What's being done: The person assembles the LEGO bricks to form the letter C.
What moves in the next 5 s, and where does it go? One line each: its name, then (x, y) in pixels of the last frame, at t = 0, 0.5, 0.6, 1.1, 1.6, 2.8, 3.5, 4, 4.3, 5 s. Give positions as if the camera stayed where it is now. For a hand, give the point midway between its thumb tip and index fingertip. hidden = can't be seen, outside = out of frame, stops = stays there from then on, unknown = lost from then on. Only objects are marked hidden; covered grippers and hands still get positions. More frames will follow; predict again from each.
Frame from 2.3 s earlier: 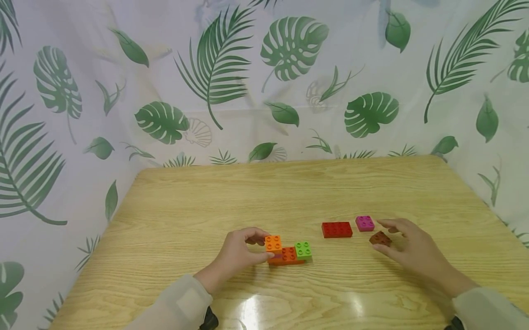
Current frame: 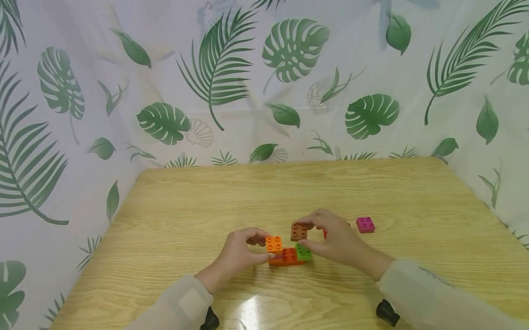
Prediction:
brown square brick: (299, 232) (277, 239) (275, 239) stops
long red brick: (326, 234) (326, 234) (326, 234) (326, 234) (326, 234) (326, 234) (326, 234) (337, 228) (335, 228) (316, 214)
right hand: (303, 228) (283, 233) (281, 234) (279, 235) (280, 236) (285, 233) (323, 223) (332, 226) (332, 225) (313, 214)

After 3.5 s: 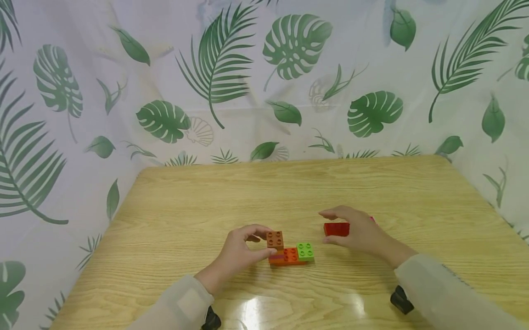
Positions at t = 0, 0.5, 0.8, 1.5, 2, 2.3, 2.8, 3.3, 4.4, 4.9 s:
long red brick: (337, 229) (339, 230) (337, 230) (317, 216) (297, 227) (294, 227) (289, 233) stops
right hand: (324, 223) (334, 225) (334, 225) (314, 214) (294, 224) (292, 224) (288, 230) (289, 231) (290, 231) (292, 228)

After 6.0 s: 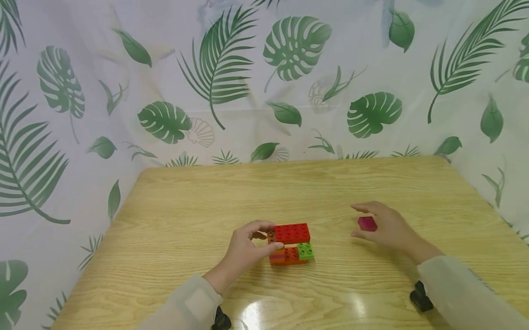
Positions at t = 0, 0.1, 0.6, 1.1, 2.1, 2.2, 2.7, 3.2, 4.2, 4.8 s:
magenta square brick: (367, 224) (367, 224) (368, 223) (356, 221) (314, 238) stops
right hand: (352, 216) (356, 216) (365, 219) (354, 217) (315, 235) (314, 235) (313, 233) stops

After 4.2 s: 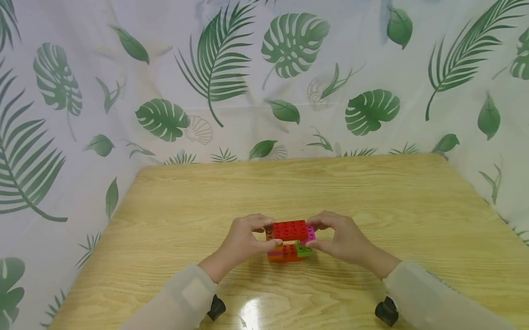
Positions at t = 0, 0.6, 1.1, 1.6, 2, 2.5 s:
brown square brick: (269, 233) (270, 233) (270, 234) (271, 237) (273, 233) (274, 220)
long red brick: (290, 230) (290, 230) (290, 231) (291, 231) (291, 224) (289, 211)
magenta square brick: (310, 233) (310, 231) (310, 233) (310, 234) (309, 231) (303, 220)
right hand: (310, 230) (311, 228) (311, 229) (311, 230) (311, 226) (311, 215)

